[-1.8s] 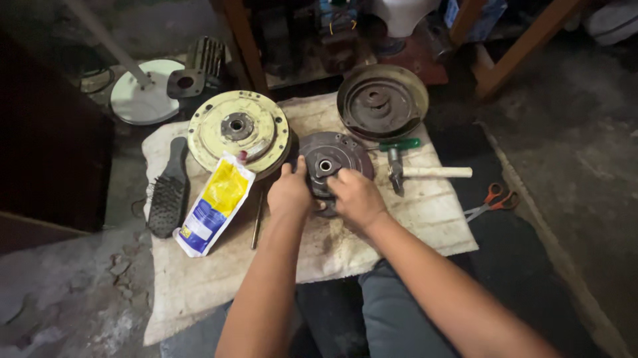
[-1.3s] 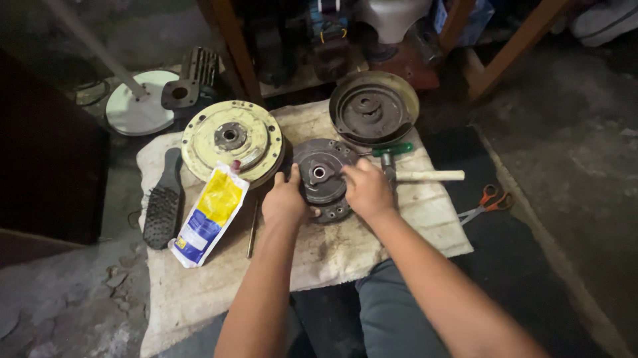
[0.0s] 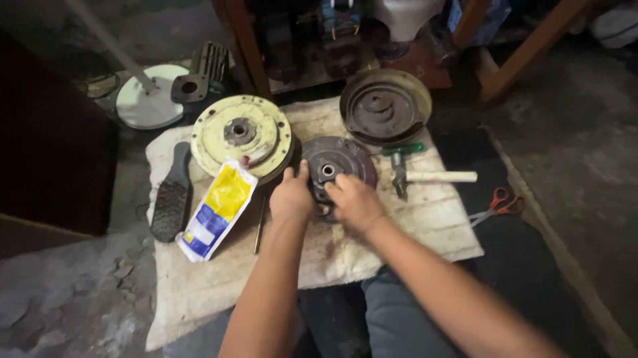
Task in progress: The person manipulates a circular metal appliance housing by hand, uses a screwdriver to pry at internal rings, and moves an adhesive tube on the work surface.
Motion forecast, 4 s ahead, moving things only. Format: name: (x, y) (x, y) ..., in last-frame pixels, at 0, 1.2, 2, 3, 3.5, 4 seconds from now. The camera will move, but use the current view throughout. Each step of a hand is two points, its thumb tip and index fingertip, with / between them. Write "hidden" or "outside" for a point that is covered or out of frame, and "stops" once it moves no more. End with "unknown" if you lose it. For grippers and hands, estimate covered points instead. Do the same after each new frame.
dark piece of sandpaper: (325, 189) (321, 187) (331, 184) (309, 187) (326, 186) (344, 185)
left hand: (321, 216)/(302, 158) (322, 215)/(303, 162) (324, 215)/(300, 158) (314, 211)/(298, 159) (312, 201)/(301, 156) (324, 219)/(298, 163)
right hand: (337, 201)/(325, 186) (328, 196)/(323, 188) (339, 194)/(336, 186) (313, 196)/(316, 188) (313, 203)/(317, 194) (345, 193)/(342, 185)

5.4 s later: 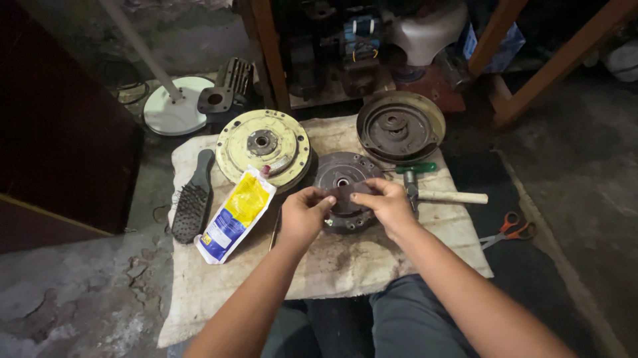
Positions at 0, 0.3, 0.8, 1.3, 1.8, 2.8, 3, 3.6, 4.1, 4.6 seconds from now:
dark piece of sandpaper: (345, 198) (340, 188) (323, 181) hidden hidden hidden hidden hidden hidden hidden
left hand: (332, 201)/(331, 201) (323, 184)/(322, 186) (324, 206)/(330, 192) (339, 215)/(325, 169) (328, 238)/(325, 186) (316, 241)/(325, 182) (307, 223)/(329, 173) (310, 230)/(328, 179) (311, 198)/(331, 166) (310, 205)/(329, 172)
right hand: (355, 197)/(356, 188) (353, 178)/(355, 168) (345, 224)/(342, 164) (348, 216)/(342, 163) (342, 226)/(342, 166) stops

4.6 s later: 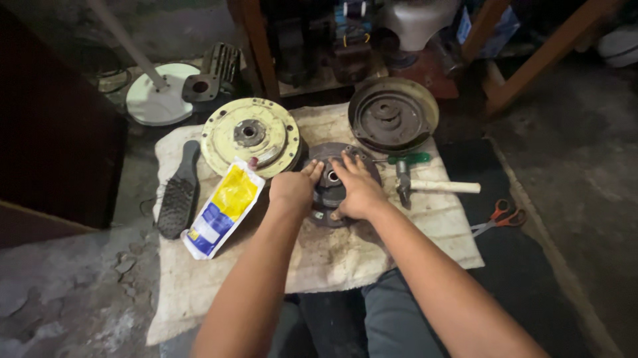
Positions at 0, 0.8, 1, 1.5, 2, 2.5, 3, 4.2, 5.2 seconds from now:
dark piece of sandpaper: hidden hidden hidden (309, 178) (306, 182) hidden hidden (308, 184) (285, 196)
left hand: (300, 198)/(320, 164) (310, 200)/(319, 158) (311, 181)/(320, 149) (310, 188)/(311, 181) (307, 185)/(312, 177) (312, 200)/(313, 169) (312, 195)/(321, 164) (303, 191)/(302, 187) (292, 201)/(282, 195)
right hand: (336, 220)/(333, 158) (335, 219)/(333, 158) (337, 219)/(334, 158) (335, 220)/(331, 158) (336, 220)/(332, 158) (335, 221)/(331, 159) (335, 221)/(332, 158) (335, 220)/(331, 160) (356, 161)/(372, 145)

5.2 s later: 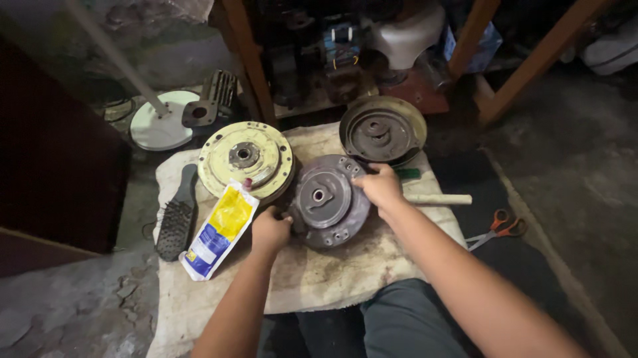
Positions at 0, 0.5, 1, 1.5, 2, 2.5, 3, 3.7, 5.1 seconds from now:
grey round metal housing plate: (329, 201) (342, 193) (342, 207) stops
small rusty metal disc with hub: (376, 129) (376, 129) (376, 129) (377, 126) (377, 130) (350, 185) (344, 202) (342, 207) (343, 209)
left hand: (291, 218)/(282, 213) (287, 213)/(272, 201) (304, 213)/(295, 205) (295, 210)/(301, 214) (297, 211)/(304, 216) stops
right hand: (351, 178)/(367, 162) (334, 222)/(333, 222) (346, 229)/(340, 211) (383, 141)/(385, 123) (380, 144)/(382, 130) (359, 204)/(356, 188) (343, 224)/(341, 204) (345, 222)/(333, 196) (351, 220)/(339, 200)

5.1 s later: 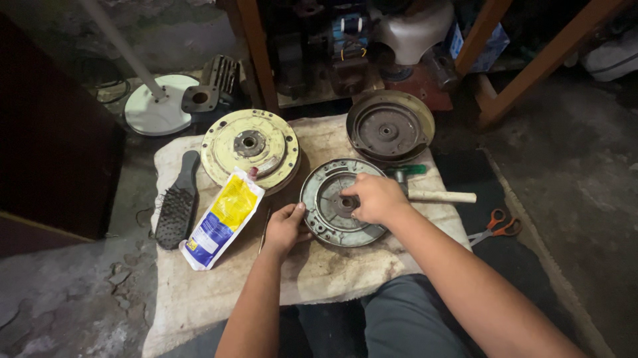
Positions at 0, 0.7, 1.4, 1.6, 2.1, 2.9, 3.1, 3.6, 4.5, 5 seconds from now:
small dark metal ring: hidden hidden hidden hidden hidden (382, 148) (386, 142) (365, 171) (354, 209) (351, 205)
left hand: (302, 204)/(310, 211) (302, 204)/(310, 209) (301, 204)/(310, 211) (301, 203)/(308, 209) (302, 202)/(309, 208) (303, 204)/(310, 210) (302, 203)/(310, 210) (304, 203)/(310, 210) (310, 208)/(298, 198) (309, 194)/(297, 184)
right hand: (356, 215)/(344, 194) (353, 203)/(351, 183) (376, 147)/(372, 138) (374, 148)/(372, 138) (370, 143)/(369, 135) (381, 150)/(378, 142) (388, 150)/(385, 141) (364, 178)/(358, 171) (355, 215)/(348, 208) (349, 210)/(345, 203)

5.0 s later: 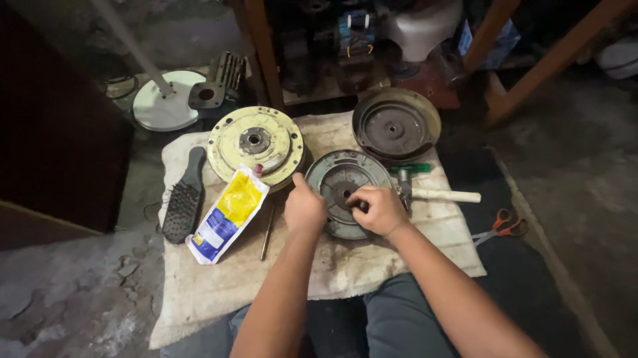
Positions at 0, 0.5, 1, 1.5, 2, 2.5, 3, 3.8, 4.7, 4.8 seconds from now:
left hand: (313, 191)/(301, 181) (330, 195)/(308, 166) stops

